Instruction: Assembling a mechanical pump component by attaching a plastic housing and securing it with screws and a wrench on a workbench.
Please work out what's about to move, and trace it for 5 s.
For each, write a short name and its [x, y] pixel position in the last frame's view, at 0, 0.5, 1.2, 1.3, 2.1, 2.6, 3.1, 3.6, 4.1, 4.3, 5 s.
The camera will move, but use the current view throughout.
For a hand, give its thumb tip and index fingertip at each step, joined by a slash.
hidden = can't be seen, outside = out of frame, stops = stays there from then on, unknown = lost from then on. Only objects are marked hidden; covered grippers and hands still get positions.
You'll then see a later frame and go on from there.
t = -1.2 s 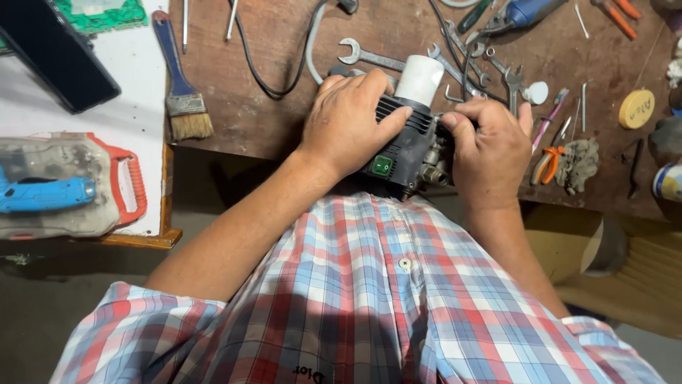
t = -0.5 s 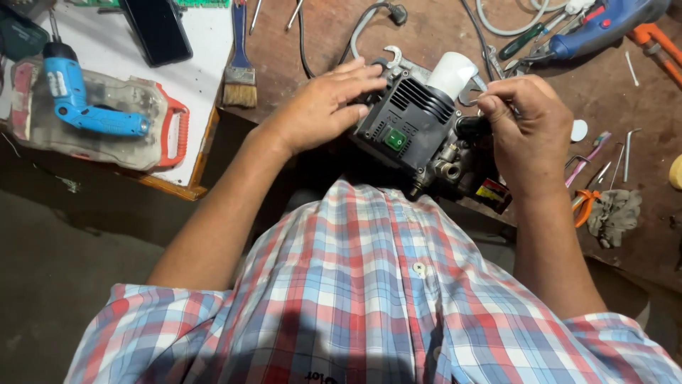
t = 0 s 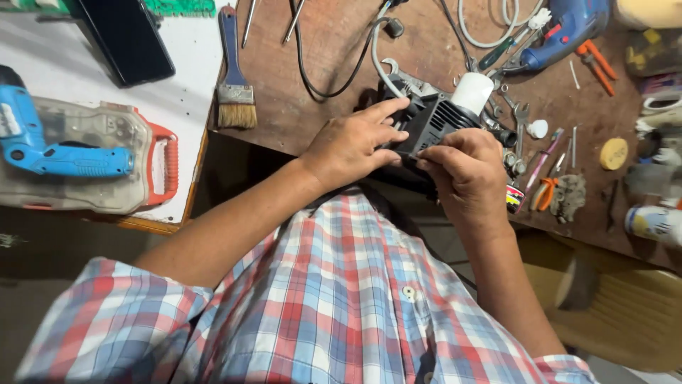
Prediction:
black pump with green switch and white capacitor: [442, 126] [435, 126] [433, 122] [437, 126] [452, 130] [454, 131] [464, 133] [458, 134] [456, 130] [455, 132] [450, 132]
metal hex key: [413, 158] [413, 156] [426, 182] [421, 177] [415, 137] hidden hidden hidden [405, 177] [398, 173] [401, 156]
left hand: [398, 159]/[405, 137] [403, 158]/[401, 147] [430, 156]/[442, 185] [429, 157]/[427, 188] [422, 124]/[407, 122] [436, 173]/[449, 118] [424, 169]/[451, 174] [430, 214]/[415, 200] [413, 199]/[401, 134] [395, 194]/[401, 140] [392, 168]/[408, 141]
right hand: [422, 155]/[424, 153] [421, 159]/[425, 158] [465, 125]/[475, 108] [468, 128]/[473, 110] [470, 143]/[472, 118] [473, 141]/[470, 124] [501, 154]/[517, 130] [504, 145]/[512, 126] [496, 139]/[494, 122] [494, 140]/[493, 124] [484, 141]/[488, 126]

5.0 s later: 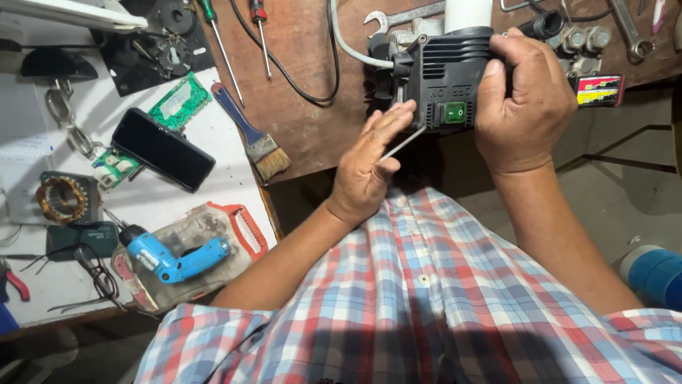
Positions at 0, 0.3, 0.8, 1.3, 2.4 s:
black pump with green switch and white capacitor: [453, 77] [455, 76] [456, 75] [458, 76] [430, 75]
metal hex key: [404, 143] [408, 139] [422, 107] [431, 103] hidden
left hand: [393, 168]/[410, 116] [389, 154]/[415, 111] [418, 74]/[408, 93] [445, 73]/[409, 83] [415, 133]/[395, 117]
right hand: [500, 62]/[497, 41] [501, 79]/[483, 45] [502, 81]/[481, 47] [498, 79]/[481, 51] [414, 123]/[421, 94]

